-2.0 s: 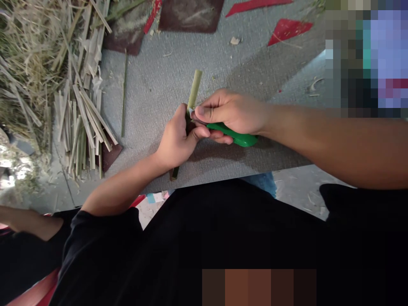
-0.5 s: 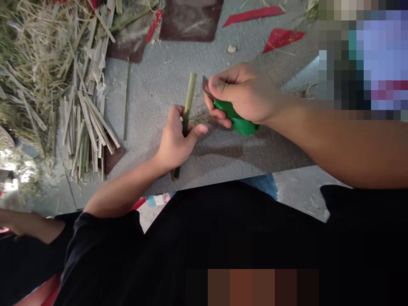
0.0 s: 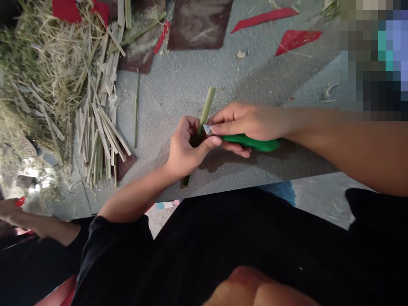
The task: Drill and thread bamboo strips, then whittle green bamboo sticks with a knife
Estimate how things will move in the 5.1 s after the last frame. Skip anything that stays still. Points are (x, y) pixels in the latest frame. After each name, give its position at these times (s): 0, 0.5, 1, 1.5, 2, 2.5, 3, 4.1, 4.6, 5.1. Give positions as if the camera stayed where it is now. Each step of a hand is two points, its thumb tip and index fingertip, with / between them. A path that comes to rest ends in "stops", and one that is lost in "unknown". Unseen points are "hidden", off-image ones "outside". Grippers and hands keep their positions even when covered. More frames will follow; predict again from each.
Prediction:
green utility knife: (241, 139) (240, 144) (237, 145) (239, 145) (230, 145) (235, 146) (232, 146) (238, 145) (234, 146) (235, 146)
left hand: (223, 150)/(196, 132) (223, 153)/(195, 136) (218, 147)/(192, 138) (222, 151)/(193, 137) (214, 139)/(190, 136) (217, 153)/(190, 138) (214, 146)/(191, 136) (221, 154)/(194, 138) (219, 146)/(192, 137) (217, 147)/(190, 137)
right hand: (201, 135)/(222, 145) (201, 141)/(218, 150) (197, 137)/(215, 149) (200, 143)/(221, 150) (192, 128)/(214, 145) (197, 138)/(215, 148) (194, 136)/(216, 147) (199, 140)/(220, 148) (193, 133)/(213, 144) (192, 136)/(213, 147)

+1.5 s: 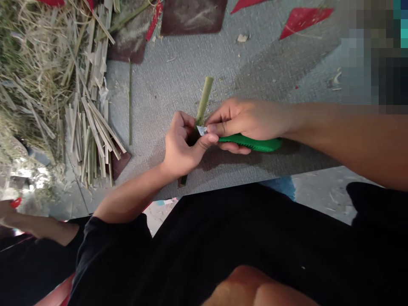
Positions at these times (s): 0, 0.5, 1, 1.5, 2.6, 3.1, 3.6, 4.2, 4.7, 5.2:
green utility knife: (240, 139) (230, 140) (235, 140) (232, 140) (239, 139) (234, 140) (235, 141) (237, 140) (231, 139) (233, 140)
left hand: (221, 147)/(190, 132) (213, 133)/(187, 131) (216, 148)/(187, 133) (213, 140)/(188, 131) (220, 149)/(191, 133) (217, 140)/(189, 131) (215, 142)/(187, 132) (216, 147)/(190, 131) (214, 133)/(187, 132) (214, 141)/(191, 132)
right hand: (197, 137)/(220, 145) (188, 122)/(213, 140) (194, 132)/(214, 143) (190, 130)/(215, 141) (196, 135)/(219, 142) (190, 127)/(212, 138) (189, 130)/(211, 142) (194, 134)/(214, 144) (189, 127)/(219, 139) (189, 128)/(211, 142)

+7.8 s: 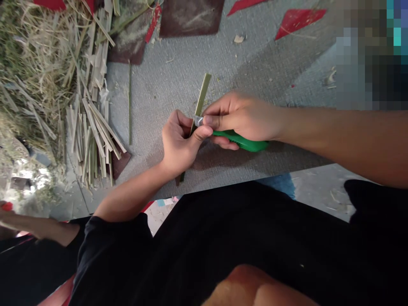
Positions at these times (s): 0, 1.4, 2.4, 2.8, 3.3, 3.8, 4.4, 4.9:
left hand: (213, 134)/(184, 130) (218, 151)/(193, 125) (221, 149)/(194, 125) (221, 154)/(196, 124) (220, 157)/(201, 125) (218, 155)/(199, 124) (219, 148)/(194, 124) (218, 148)/(194, 125)
right hand: (188, 123)/(212, 136) (196, 132)/(219, 142) (190, 133)/(220, 142) (193, 134)/(218, 148) (193, 138)/(220, 149) (188, 133)/(217, 147) (187, 127)/(214, 143) (193, 130)/(217, 143)

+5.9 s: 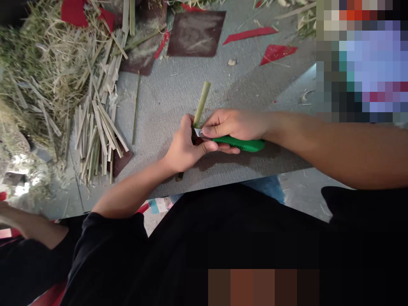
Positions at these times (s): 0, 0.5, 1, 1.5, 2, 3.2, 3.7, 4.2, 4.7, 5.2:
green bamboo stick: (194, 129) (193, 129) (193, 128) (195, 130) (196, 130) (198, 126) (196, 120) (201, 122) (199, 123) (197, 123)
green utility knife: (229, 140) (227, 139) (226, 138) (231, 141) (231, 140) (226, 131) (228, 126) (230, 138) stops
left hand: (217, 150)/(195, 130) (214, 145)/(193, 129) (214, 141)/(190, 130) (219, 149)/(188, 132) (220, 151)/(187, 132) (216, 139)/(188, 131) (211, 143)/(188, 130) (214, 153)/(189, 132) (215, 149)/(189, 131) (216, 147)/(187, 131)
right hand: (194, 137)/(217, 147) (188, 130)/(212, 144) (188, 124)/(210, 142) (191, 138)/(214, 148) (190, 136)/(216, 148) (191, 108)/(212, 119) (197, 107)/(210, 130) (191, 132)/(213, 146) (189, 128)/(212, 144) (187, 129)/(210, 144)

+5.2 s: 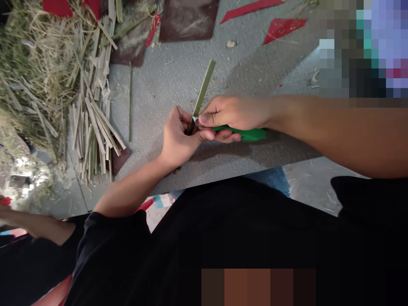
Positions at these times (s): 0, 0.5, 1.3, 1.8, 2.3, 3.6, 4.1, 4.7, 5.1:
green utility knife: (230, 129) (230, 129) (228, 129) (231, 111) (230, 116) (229, 130) stops
left hand: (215, 141)/(185, 125) (216, 142)/(187, 125) (215, 139)/(185, 127) (208, 119)/(188, 121) unknown
right hand: (183, 123)/(209, 137) (182, 121)/(209, 137) (182, 116)/(211, 135) (185, 98)/(211, 96) (191, 92)/(211, 119) (187, 126)/(211, 139) stops

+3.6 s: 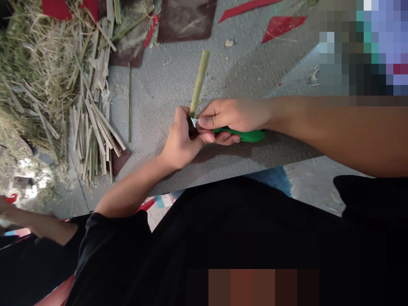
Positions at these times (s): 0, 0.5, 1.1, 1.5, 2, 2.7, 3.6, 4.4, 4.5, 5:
left hand: (211, 141)/(192, 121) (211, 142)/(191, 123) (212, 141)/(191, 121) (211, 141)/(189, 123) (210, 143)/(188, 124) (211, 133)/(186, 123) (214, 136)/(187, 125) (205, 131)/(186, 122) (207, 137)/(186, 122) (210, 135)/(182, 124)
right hand: (186, 126)/(210, 139) (184, 127)/(207, 138) (184, 126)/(209, 139) (183, 126)/(210, 140) (184, 126)/(209, 139) (182, 119)/(206, 134) (183, 122)/(210, 137) (184, 116)/(207, 130) (184, 122)/(209, 134) (180, 112)/(204, 131)

